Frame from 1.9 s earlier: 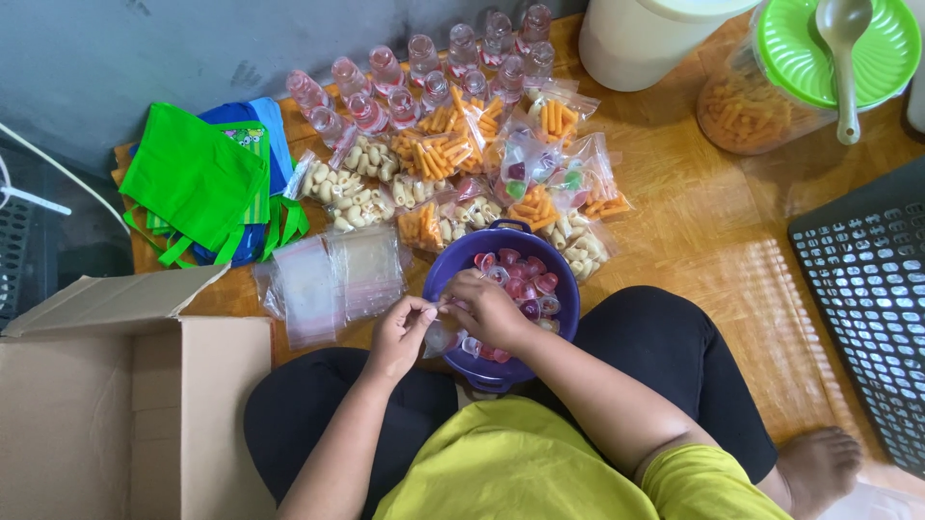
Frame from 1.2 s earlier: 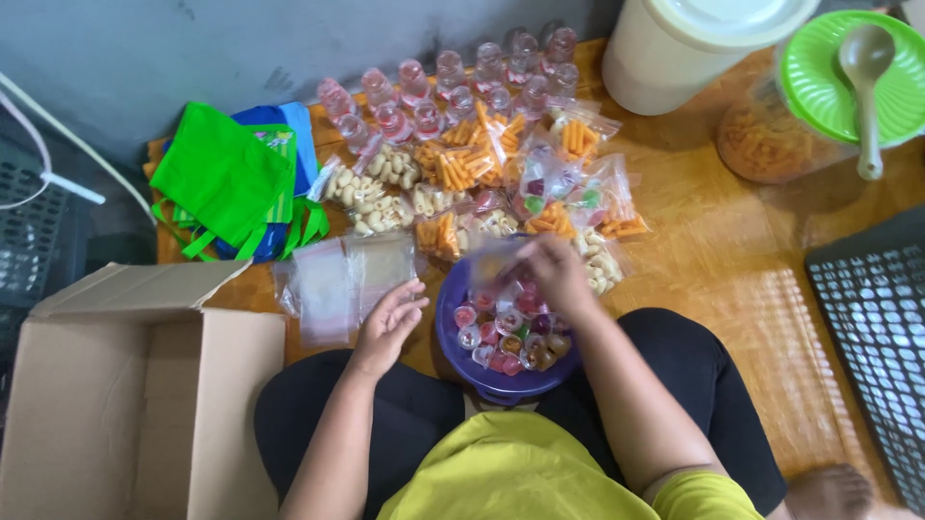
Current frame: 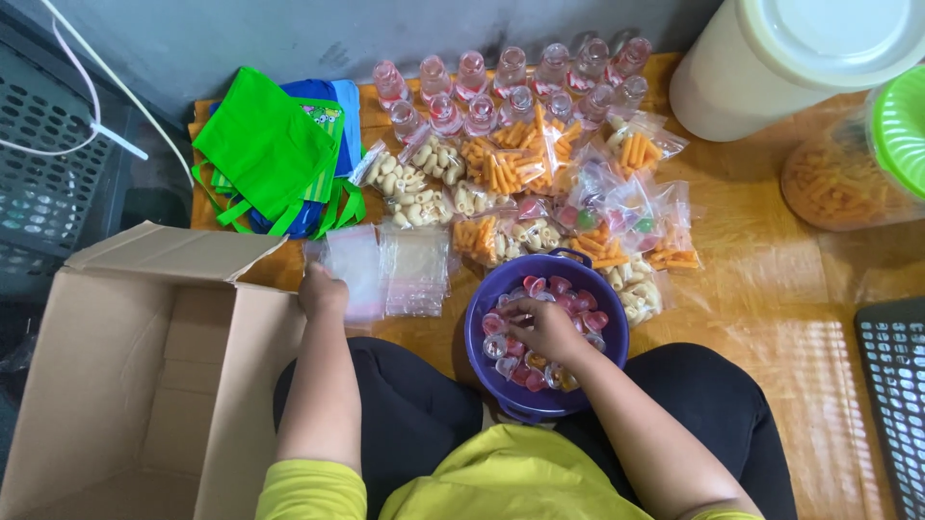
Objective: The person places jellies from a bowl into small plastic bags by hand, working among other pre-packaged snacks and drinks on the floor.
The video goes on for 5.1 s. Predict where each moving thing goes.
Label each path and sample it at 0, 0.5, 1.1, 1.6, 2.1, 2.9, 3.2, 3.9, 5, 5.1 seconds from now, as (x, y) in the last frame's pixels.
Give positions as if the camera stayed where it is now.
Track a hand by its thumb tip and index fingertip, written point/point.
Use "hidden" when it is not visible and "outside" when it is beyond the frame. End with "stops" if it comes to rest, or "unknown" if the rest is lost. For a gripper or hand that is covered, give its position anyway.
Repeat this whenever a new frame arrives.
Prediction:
small clear plastic bag: (350, 270) (440, 317) (487, 350) (497, 347) (493, 346) (487, 334) (490, 347) (481, 334) (479, 346) (479, 351)
left hand: (331, 280)/(331, 276) (422, 317)/(432, 302) (473, 350)/(420, 291) (518, 374)/(507, 327) (503, 357)/(510, 310) (489, 341)/(486, 303) (503, 369)/(495, 308) (513, 372)/(496, 309) (500, 359)/(494, 336) (503, 369)/(502, 334)
right hand: (505, 333)/(500, 313) (475, 360)/(471, 320) (510, 352)/(532, 363) (532, 329)/(533, 335) (509, 348)/(510, 334) (497, 342)/(503, 329) (497, 349)/(502, 345) (553, 304)/(555, 299) (505, 355)/(503, 353) (502, 361)/(497, 357)

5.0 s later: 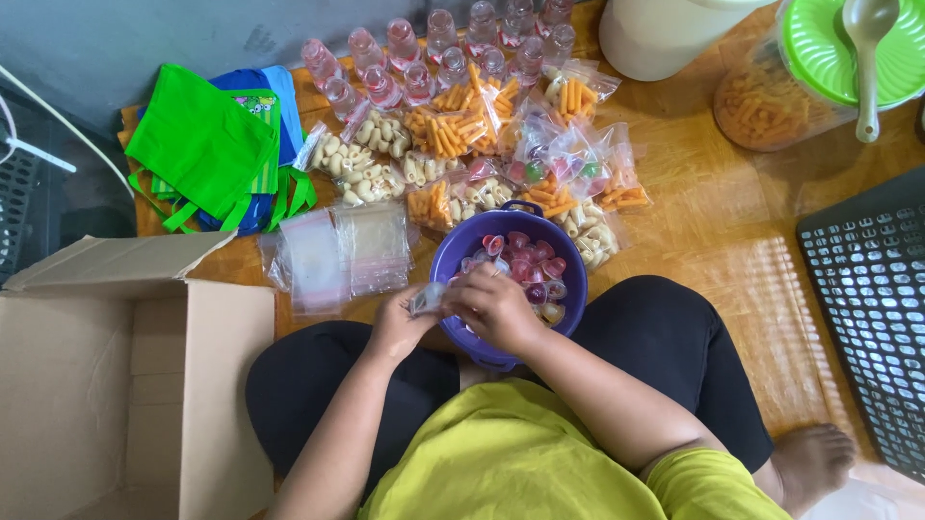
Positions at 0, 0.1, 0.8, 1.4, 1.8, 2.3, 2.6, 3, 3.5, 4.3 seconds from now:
small clear plastic bag: (426, 302) (427, 307) (423, 330) (428, 326) (431, 326) (433, 330) (438, 337) (438, 331) (437, 333) (434, 353)
dark purple jelly cup: (536, 293) (536, 293) hidden hidden hidden hidden hidden hidden (488, 266) hidden
orange jelly cup: (507, 314) (507, 314) (507, 314) (507, 314) (489, 315) (466, 315) (451, 316) (443, 315) (446, 320) hidden
left hand: (453, 313)/(444, 292) (457, 322)/(452, 290) (450, 321)/(450, 289) (464, 341)/(457, 299) (462, 336)/(457, 298) (470, 340)/(465, 303) (474, 354)/(470, 317) (469, 336)/(466, 302) (470, 348)/(468, 306) (459, 353)/(460, 310)
right hand: (447, 303)/(444, 301) (446, 310)/(440, 306) (498, 250)/(495, 246) (488, 281)/(478, 273) (500, 310)/(503, 308) (509, 301)/(509, 297) (468, 315)/(459, 304) (540, 300)/(546, 293) (476, 282)/(485, 252) (444, 325)/(435, 330)

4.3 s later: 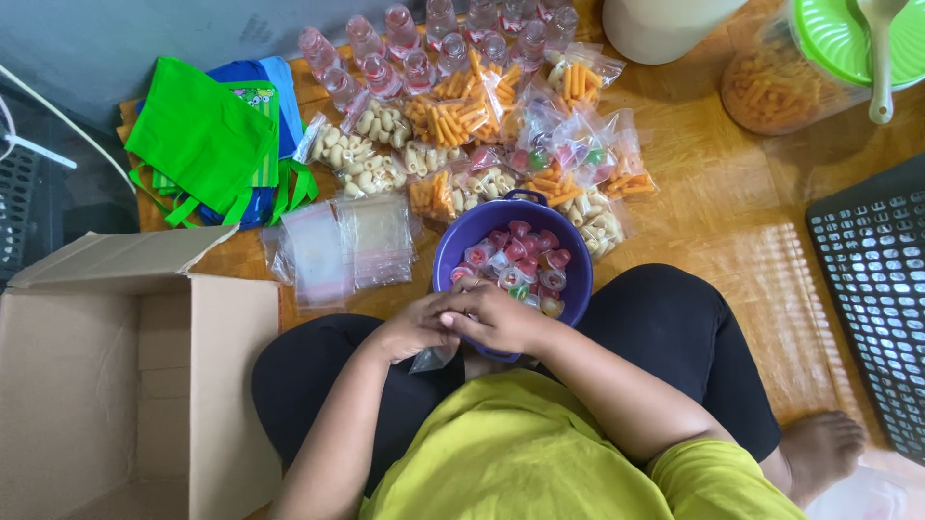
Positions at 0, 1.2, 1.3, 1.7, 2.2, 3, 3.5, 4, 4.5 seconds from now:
small clear plastic bag: (434, 345) (436, 353) (437, 338) (435, 312) (449, 307) (451, 302) stops
left hand: (459, 346)/(460, 302) (449, 348)/(449, 329) (458, 337)/(448, 321) (449, 306)/(442, 301) (437, 291)/(445, 287) (439, 292)/(437, 291) (449, 298)/(449, 297) (441, 290)/(443, 287) (443, 291)/(447, 287)
right hand: (444, 318)/(434, 322) (447, 331)/(451, 337) (450, 318)/(441, 302) (462, 298)/(464, 289) (463, 294)/(465, 287) (464, 291)/(466, 286) (456, 295)/(458, 290) stops

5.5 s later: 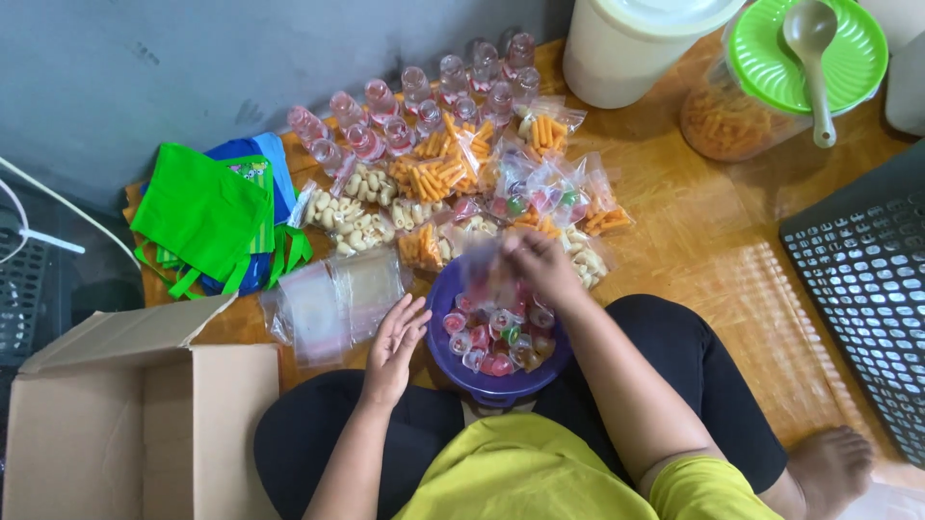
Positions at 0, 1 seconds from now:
purple bowl of jellies: (500, 324) (597, 169)
left hand: (416, 327)/(410, 296) (390, 309)/(387, 302)
right hand: (503, 241)/(500, 259) (663, 215)/(665, 206)

